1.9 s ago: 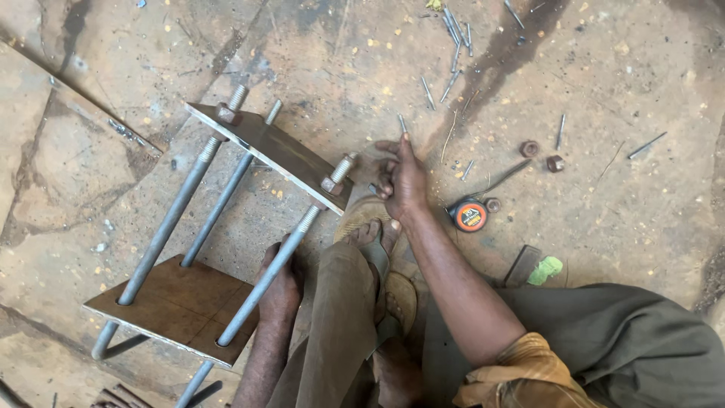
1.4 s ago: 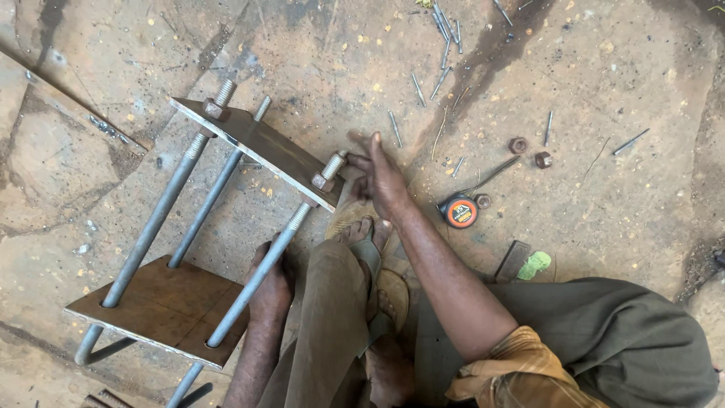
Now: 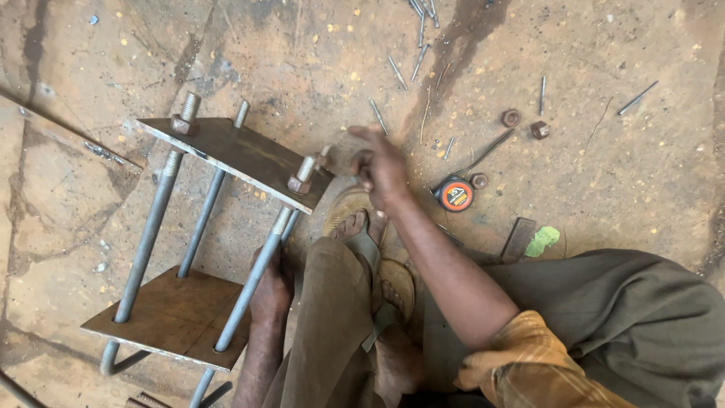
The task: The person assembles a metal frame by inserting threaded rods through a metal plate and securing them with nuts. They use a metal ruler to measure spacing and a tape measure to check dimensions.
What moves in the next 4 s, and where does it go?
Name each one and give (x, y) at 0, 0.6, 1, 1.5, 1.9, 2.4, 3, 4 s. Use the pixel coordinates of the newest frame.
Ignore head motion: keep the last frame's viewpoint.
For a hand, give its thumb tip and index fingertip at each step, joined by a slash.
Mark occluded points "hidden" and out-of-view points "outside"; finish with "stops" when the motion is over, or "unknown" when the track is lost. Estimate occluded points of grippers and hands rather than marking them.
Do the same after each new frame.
rusty hex nut: (324, 160) (321, 162) (318, 165) (319, 162) (320, 164) (314, 162) (305, 161) (305, 161)
rusty hex nut: (511, 118) (511, 118) (511, 118) (511, 118) (511, 118) (511, 118) (511, 118) (240, 94)
left hand: (286, 258)/(280, 244) (284, 262)/(279, 243) (282, 265)/(277, 244) (281, 262)/(279, 243) (281, 261)/(277, 245) (285, 258)/(280, 233) (321, 297)/(322, 264) (120, 214)/(120, 206)
right hand: (364, 130)/(350, 129) (353, 136)/(342, 132) (357, 129)/(336, 134) (357, 130)/(342, 129) (342, 143)/(335, 142) (330, 163)/(334, 121) (404, 126)/(399, 101) (268, 92)/(255, 71)

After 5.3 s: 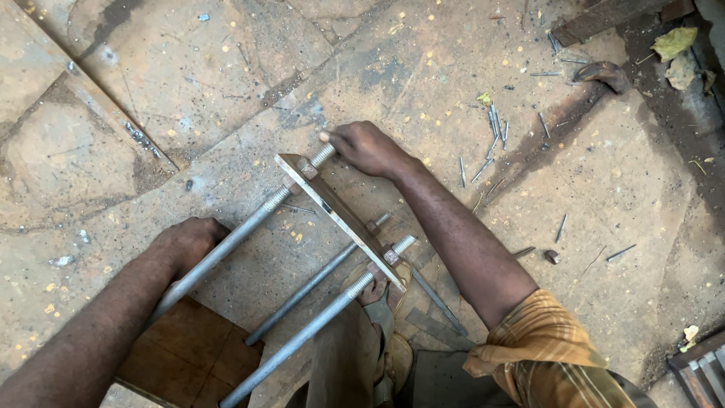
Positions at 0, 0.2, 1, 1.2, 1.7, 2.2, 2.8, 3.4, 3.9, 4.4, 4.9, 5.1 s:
metal frame of two plates and threaded rods: (263, 286) (263, 287) (262, 289) (263, 288) (259, 284) (263, 280) (258, 284) (289, 275) (264, 280) (266, 287) stops
right hand: (324, 139)/(338, 155) (318, 134)/(344, 157) (322, 138)/(343, 158) (322, 138)/(345, 155) (323, 125)/(330, 144) (356, 106)/(343, 117) (384, 121)/(355, 129) (367, 128)/(344, 137) (370, 122)/(354, 129) (368, 117)/(357, 129) (336, 143)/(331, 132) (311, 144)/(330, 158)

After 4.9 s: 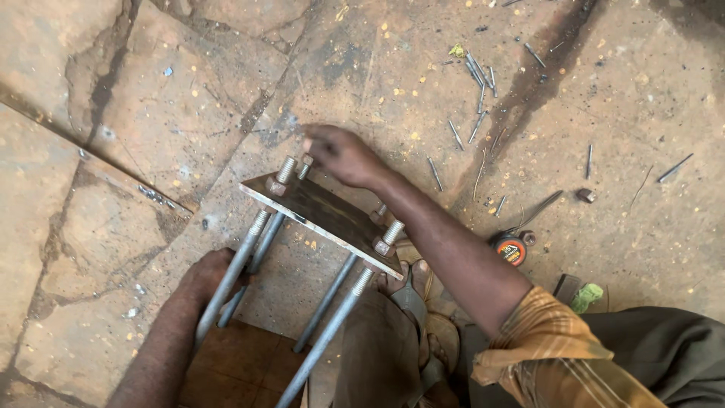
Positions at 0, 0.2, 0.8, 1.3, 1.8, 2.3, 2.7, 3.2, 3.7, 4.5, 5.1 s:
metal frame of two plates and threaded rods: (285, 300) (280, 300) (299, 280) (294, 276) (294, 307) (293, 303) (274, 311) (274, 308) (270, 315) (275, 313) (265, 318)
rusty hex nut: (308, 158) (303, 158) hidden hidden hidden hidden hidden (305, 173) (301, 178) (303, 174) (300, 181)
left hand: (249, 276)/(242, 267) (247, 280)/(240, 271) (0, 371)/outside outside/(203, 404) outside/(190, 404) outside outside (183, 407)/(160, 394) outside/(172, 398) outside/(159, 401) outside
right hand: (310, 149)/(306, 138) (290, 155)/(314, 163) (288, 164)/(281, 140) (282, 151)/(286, 149) (301, 157)/(318, 165) (285, 164)/(283, 161) (299, 166)/(304, 173) (299, 162)/(320, 174) (290, 168)/(294, 169) (298, 181)/(283, 162) (291, 170)/(289, 159)

